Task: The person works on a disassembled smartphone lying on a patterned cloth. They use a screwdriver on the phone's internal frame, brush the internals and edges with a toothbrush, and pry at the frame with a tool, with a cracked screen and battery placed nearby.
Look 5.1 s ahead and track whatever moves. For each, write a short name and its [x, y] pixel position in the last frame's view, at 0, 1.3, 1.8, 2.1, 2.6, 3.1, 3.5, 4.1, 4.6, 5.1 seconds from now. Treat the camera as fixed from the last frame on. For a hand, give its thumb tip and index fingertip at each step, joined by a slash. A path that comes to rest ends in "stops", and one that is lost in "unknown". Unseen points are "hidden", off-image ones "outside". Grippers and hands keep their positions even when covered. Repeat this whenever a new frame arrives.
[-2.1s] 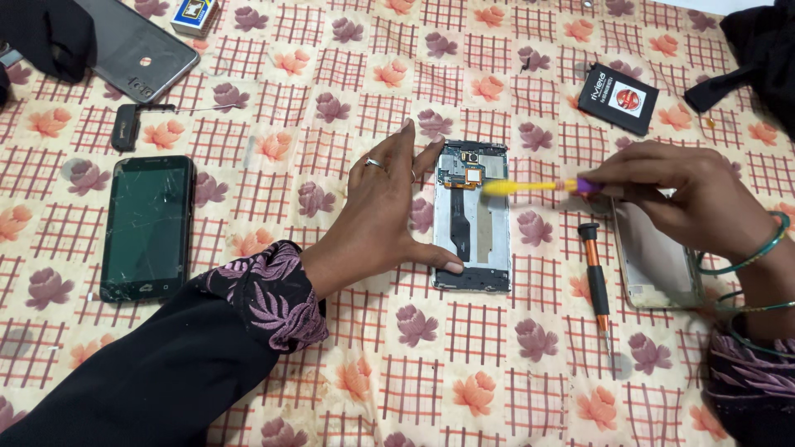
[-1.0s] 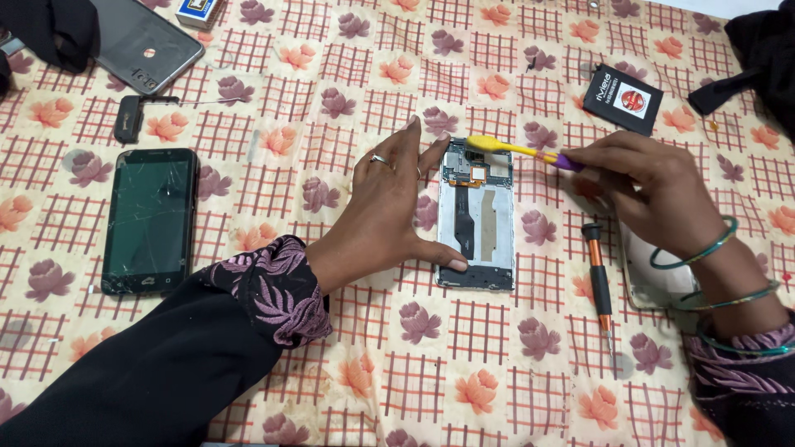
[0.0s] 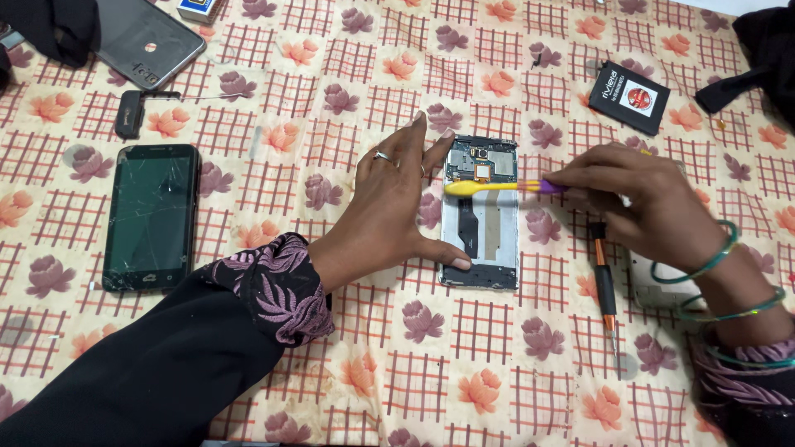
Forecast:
yellow and purple toothbrush: [528, 186] [580, 179] [531, 194] [538, 232] [588, 228] [580, 240] [560, 263] [581, 298] [640, 190] [573, 213]
left hand: [464, 270]/[422, 120] [463, 270]/[422, 119] [466, 270]/[423, 119] [465, 248]/[448, 140] [458, 239]/[451, 145] [458, 239]/[450, 147] [460, 239]/[451, 147] [460, 236]/[450, 146] [463, 233]/[454, 140] [464, 231]/[456, 140]
right hand: [569, 200]/[551, 175] [624, 203]/[604, 181] [581, 214]/[553, 189] [582, 242]/[552, 217] [637, 231]/[609, 218] [631, 243]/[593, 232] [617, 253]/[574, 243] [637, 294]/[600, 273] [676, 232]/[652, 198] [600, 257]/[584, 226]

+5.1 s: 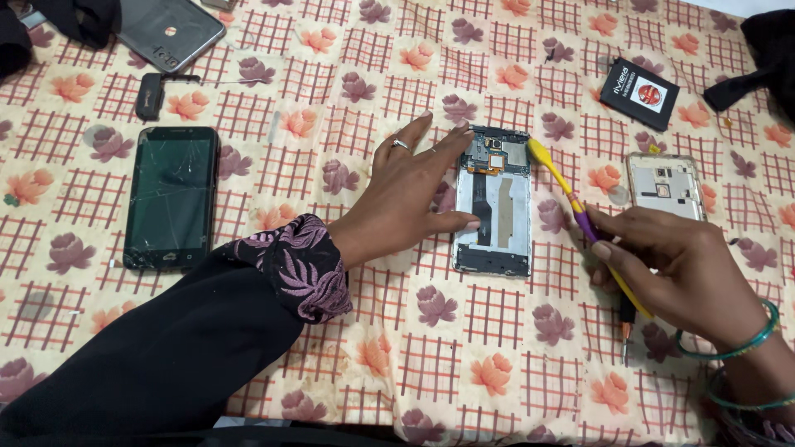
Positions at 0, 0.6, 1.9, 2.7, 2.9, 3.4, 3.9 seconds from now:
yellow and purple toothbrush: [579, 210] [585, 292] [548, 148] [541, 183] [537, 187] [541, 239] [549, 267]
left hand: [471, 225]/[465, 135] [473, 227]/[465, 136] [479, 228]/[438, 106] [484, 228]/[448, 99] [485, 178]/[451, 101] [468, 163]/[450, 119] [470, 199]/[449, 115]
right hand: [605, 253]/[589, 223] [624, 347]/[610, 308] [602, 180]/[574, 152] [596, 215]/[566, 185] [601, 228]/[564, 196] [625, 278]/[574, 241] [628, 281]/[580, 254]

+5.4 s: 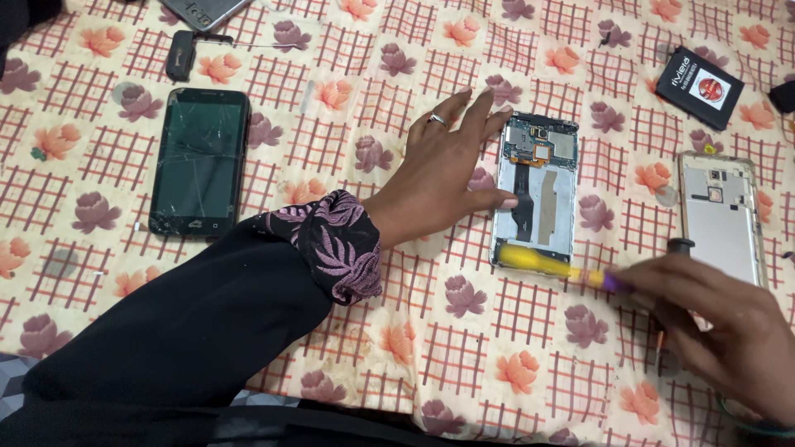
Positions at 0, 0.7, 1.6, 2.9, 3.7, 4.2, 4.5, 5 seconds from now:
yellow and purple toothbrush: [594, 278] [593, 293] [614, 275] [663, 270] [650, 249] [671, 196] [651, 282] [654, 177]
left hand: [512, 205]/[498, 105] [514, 261]/[495, 99] [498, 264]/[493, 103] [486, 270]/[491, 107] [501, 261]/[490, 106] [503, 261]/[491, 106] [500, 259]/[492, 107] [496, 258]/[490, 104]
right hand: [660, 311]/[617, 278] [672, 345]/[633, 287] [692, 330]/[651, 276] [716, 317]/[682, 272] [711, 290]/[682, 250] [716, 230]/[704, 200] [716, 316]/[687, 281] [694, 214]/[683, 183]

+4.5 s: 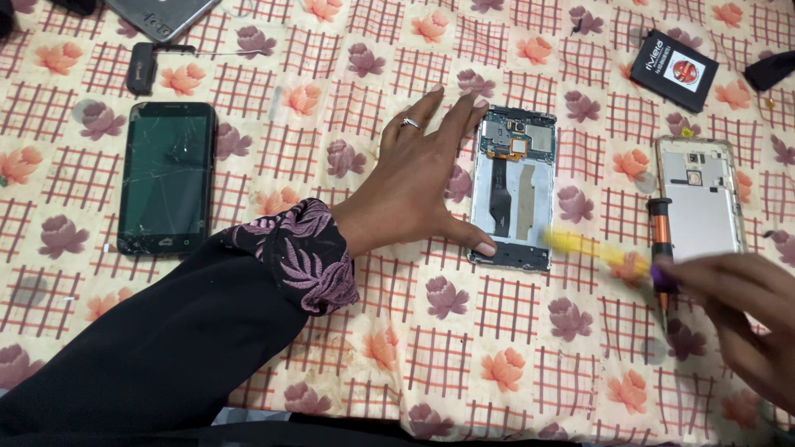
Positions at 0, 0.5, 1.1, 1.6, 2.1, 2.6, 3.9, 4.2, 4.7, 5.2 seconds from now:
yellow and purple toothbrush: [640, 266] [635, 161] [652, 235] [602, 166] [610, 200] [566, 153] [592, 186] [579, 240] [671, 212] [628, 230]
left hand: [485, 253]/[468, 99] [482, 253]/[466, 97] [483, 252]/[464, 99] [481, 254]/[465, 99] [483, 250]/[464, 98] [482, 251]/[463, 98] [450, 165]/[468, 91] [481, 175]/[468, 103] [497, 214]/[473, 104] [497, 215]/[472, 103]
right hand: [705, 296]/[675, 263] [676, 196]/[663, 166] [699, 254]/[674, 229] [649, 203]/[628, 170] [659, 229]/[636, 204] [619, 189]/[591, 152] [654, 221]/[627, 191] [641, 252]/[605, 234] [692, 221]/[657, 203] [687, 229]/[653, 214]

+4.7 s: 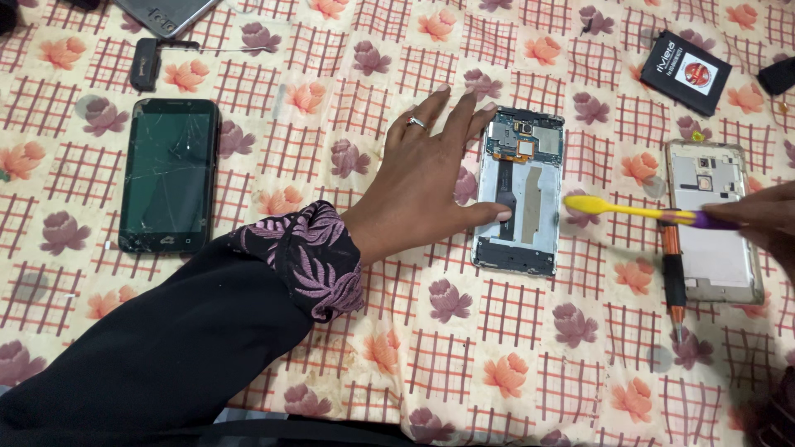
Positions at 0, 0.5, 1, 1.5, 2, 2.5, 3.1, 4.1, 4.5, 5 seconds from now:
yellow and purple toothbrush: [677, 217] [633, 235] [628, 203] [591, 190] [668, 179] [642, 194] [629, 196] [587, 240] [609, 287] [596, 284]
left hand: [501, 217]/[478, 105] [500, 218]/[477, 104] [501, 217]/[476, 104] [502, 216]/[478, 101] [504, 215]/[475, 96] [503, 218]/[482, 106] [499, 211]/[471, 98] [506, 200]/[475, 102] [501, 212]/[475, 97] [502, 213]/[473, 94]
right hand: [698, 226]/[663, 208] [693, 234]/[659, 218] [691, 217]/[665, 193] [658, 222]/[624, 187] [716, 197]/[685, 175] [740, 224]/[694, 194] [684, 213]/[655, 192] [674, 261]/[612, 237] [679, 283]/[633, 269] [660, 273]/[608, 261]

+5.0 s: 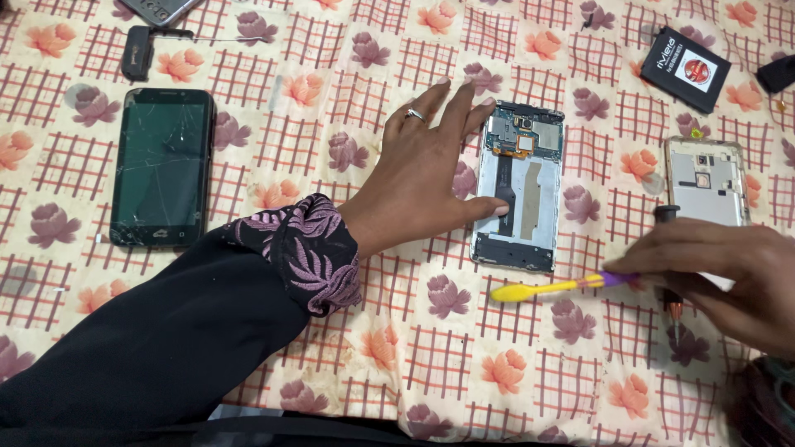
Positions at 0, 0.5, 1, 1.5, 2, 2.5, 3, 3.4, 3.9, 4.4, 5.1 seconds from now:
yellow and purple toothbrush: [590, 282] [611, 258] [648, 270] [652, 293] [616, 288] [689, 301] [571, 200] [596, 168] [575, 192] [592, 267] [645, 266]
left hand: [497, 211]/[470, 91] [499, 209]/[474, 91] [500, 206]/[473, 88] [500, 207]/[475, 91] [503, 207]/[479, 91] [505, 208]/[484, 92] [499, 128]/[479, 88] [494, 109]/[472, 64] [504, 111]/[489, 79] [509, 112]/[489, 79] [494, 181]/[480, 79]
right hand: [653, 272]/[602, 260] [679, 270]/[633, 259] [712, 288]/[673, 267] [719, 311]/[685, 284] [688, 333]/[652, 287] [717, 333]/[684, 294] [660, 272]/[609, 213] [684, 211]/[634, 176] [662, 243]/[610, 199] [679, 307]/[620, 263] [707, 309]/[669, 274]

